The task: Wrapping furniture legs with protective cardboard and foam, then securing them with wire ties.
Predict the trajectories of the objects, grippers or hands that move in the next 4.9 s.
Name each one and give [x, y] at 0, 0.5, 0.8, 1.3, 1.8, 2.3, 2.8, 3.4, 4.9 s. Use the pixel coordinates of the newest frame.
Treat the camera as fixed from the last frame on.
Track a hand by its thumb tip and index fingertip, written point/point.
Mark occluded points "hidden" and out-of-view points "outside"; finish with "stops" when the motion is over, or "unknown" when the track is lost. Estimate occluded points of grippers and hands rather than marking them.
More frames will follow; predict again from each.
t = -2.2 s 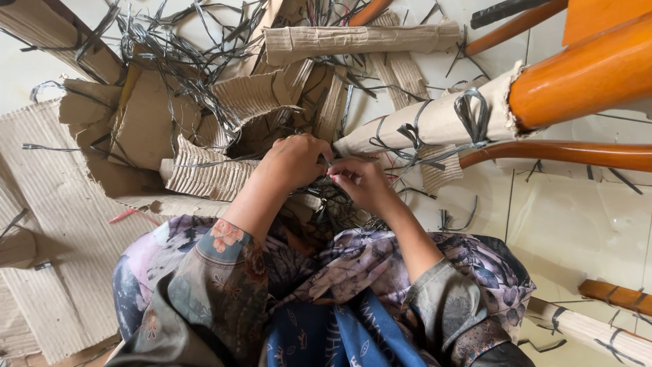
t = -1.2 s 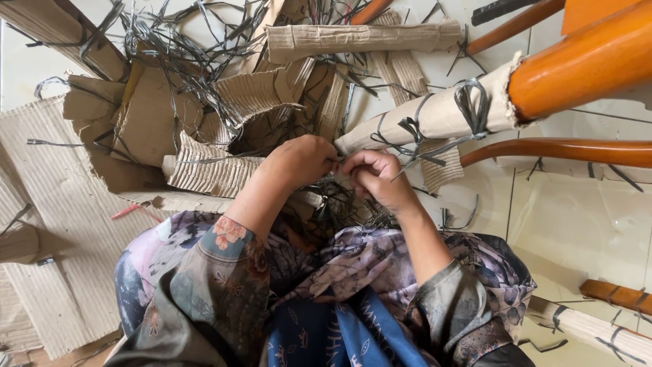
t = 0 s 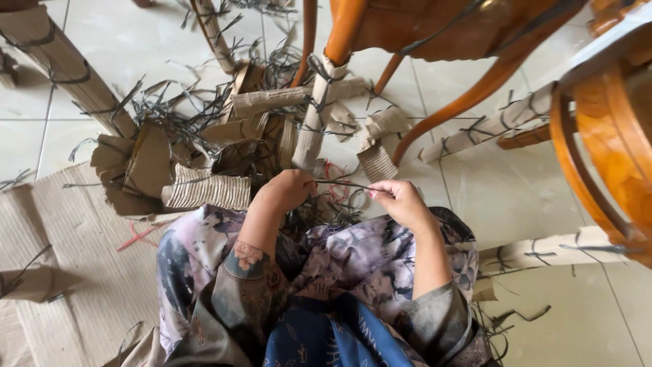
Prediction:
dark grey plastic tie strip: [342, 183] [418, 156] [373, 132] [342, 135] [312, 137] [312, 132] [323, 144] [327, 155] [317, 155]
left hand: [309, 182]/[312, 193] [289, 189]/[287, 187] [287, 163]/[283, 150] [292, 129]/[289, 97] [304, 144]/[305, 136] [297, 127]/[296, 133] [309, 130]/[308, 140] [317, 158]/[320, 156] [323, 161]/[319, 159]
right hand: [374, 195]/[368, 188] [423, 160]/[422, 161] [391, 140]/[387, 140] [355, 145]/[354, 149] [344, 147]/[341, 151] [344, 153]/[347, 153] [343, 161]/[348, 170] [337, 170]/[338, 175] [320, 161]/[319, 159]

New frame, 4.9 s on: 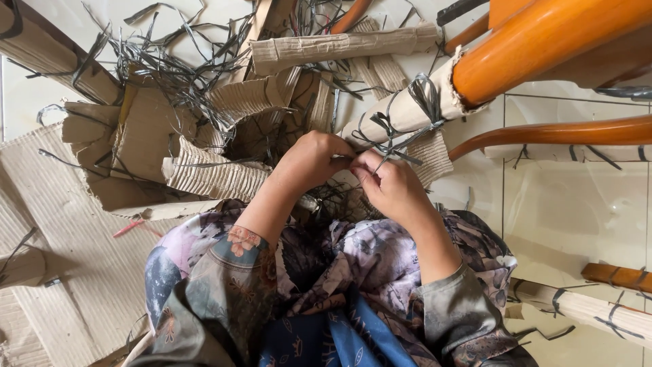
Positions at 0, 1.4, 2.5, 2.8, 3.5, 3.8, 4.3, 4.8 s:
right hand: [354, 171]/[352, 167] [351, 181]/[346, 179] [356, 169]/[361, 169] [359, 173]/[364, 174] [357, 173]/[360, 165] [354, 173]/[357, 166] [353, 173]/[355, 166] [351, 176]/[354, 171]

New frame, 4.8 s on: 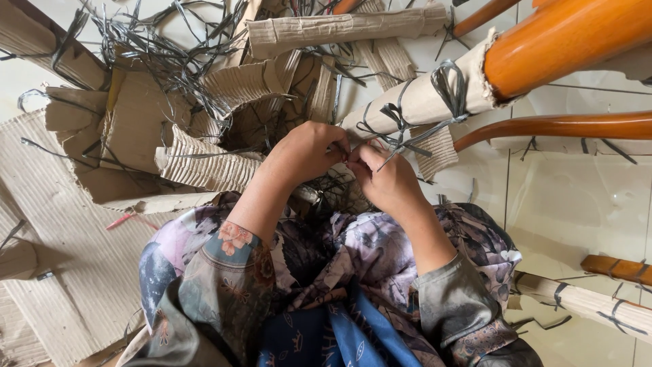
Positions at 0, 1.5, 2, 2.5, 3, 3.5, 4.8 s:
dark grey plastic tie strip: [346, 156] [351, 156] [349, 153] [346, 159] [338, 167] [337, 160] [334, 157]
left hand: [342, 157]/[342, 156] [342, 162]/[342, 159] [340, 162]/[341, 159] [339, 163]/[340, 159] [332, 166]/[336, 163] [333, 162]/[340, 164] [313, 132]/[312, 135]
right hand: [351, 167]/[353, 162] [348, 160]/[355, 153] [353, 158]/[350, 154] [349, 166]/[351, 161] [344, 175]/[345, 172] [337, 178]/[340, 179] [349, 182]/[345, 183]

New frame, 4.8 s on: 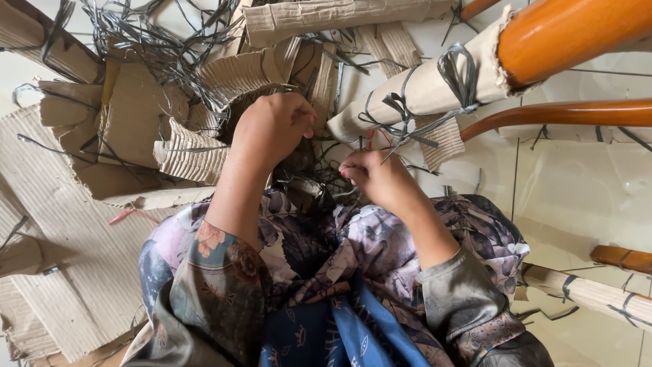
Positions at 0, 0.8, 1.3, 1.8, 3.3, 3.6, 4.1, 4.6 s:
dark grey plastic tie strip: [331, 148] [331, 140] [331, 140] [330, 136] [359, 139] [357, 150] [356, 144] [347, 134]
left hand: [309, 123]/[308, 126] [312, 121]/[319, 119] [313, 122]/[320, 120] [311, 124]/[319, 119] [348, 150]/[347, 145] [349, 157]/[368, 144] [341, 142]/[351, 141] [339, 130]/[336, 122]
right hand: [347, 174]/[343, 174] [423, 130]/[416, 128] [417, 139]/[431, 144] [414, 125]/[415, 135] [365, 153]/[368, 157] [350, 168]/[351, 168] [351, 142]/[356, 142] [349, 142]/[344, 140]

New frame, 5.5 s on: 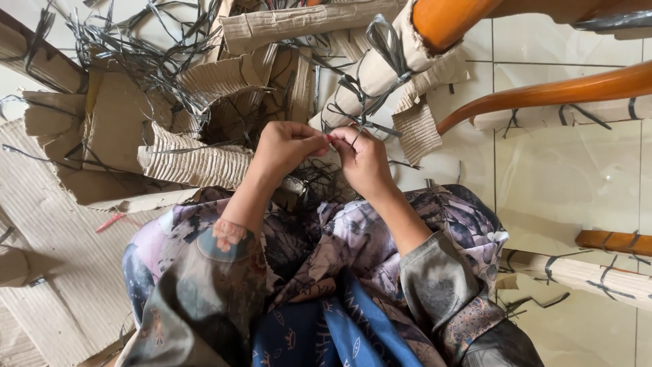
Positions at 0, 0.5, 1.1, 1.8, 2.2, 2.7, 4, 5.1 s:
dark grey plastic tie strip: [328, 136] [331, 132] [331, 136] [338, 132] [339, 131] [344, 129] [357, 128] [356, 126]
left hand: [326, 141]/[324, 140] [340, 136]/[334, 143] [317, 144]/[323, 153] [320, 149]/[321, 160] [326, 145]/[323, 152] [342, 150]/[335, 150] [350, 137]/[360, 129] [348, 134]/[356, 131]
right hand: [330, 139]/[327, 139] [335, 135]/[332, 139] [349, 131]/[339, 133] [350, 126]/[341, 127] [349, 119]/[345, 123] [345, 121]/[346, 125] [359, 125]/[356, 121] [359, 124]/[357, 128]

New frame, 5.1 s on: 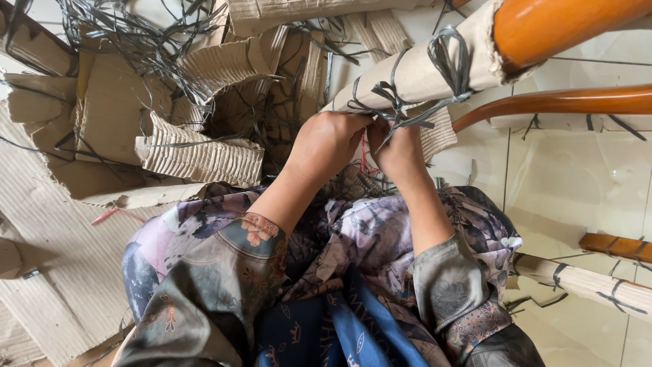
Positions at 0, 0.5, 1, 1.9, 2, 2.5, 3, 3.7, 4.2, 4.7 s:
dark grey plastic tie strip: [371, 120] [371, 121] [372, 122] [370, 123] [370, 123] [370, 124] [366, 122] [363, 132] stops
left hand: [362, 129]/[369, 125] [360, 130]/[367, 127] [359, 132]/[367, 128] [357, 131]/[361, 135] [357, 131]/[360, 136] [356, 133]/[364, 133] [356, 130]/[363, 128] [356, 130]/[361, 130] [357, 132]/[356, 138] [354, 132]/[354, 137]
right hand: [374, 118]/[372, 122] [368, 121]/[370, 127] [367, 124]/[371, 131] [363, 129]/[370, 133] [364, 130]/[370, 133] [360, 129]/[369, 135] [366, 131]/[367, 141] [360, 143]/[360, 138] [358, 142]/[356, 139] [358, 144]/[355, 144]

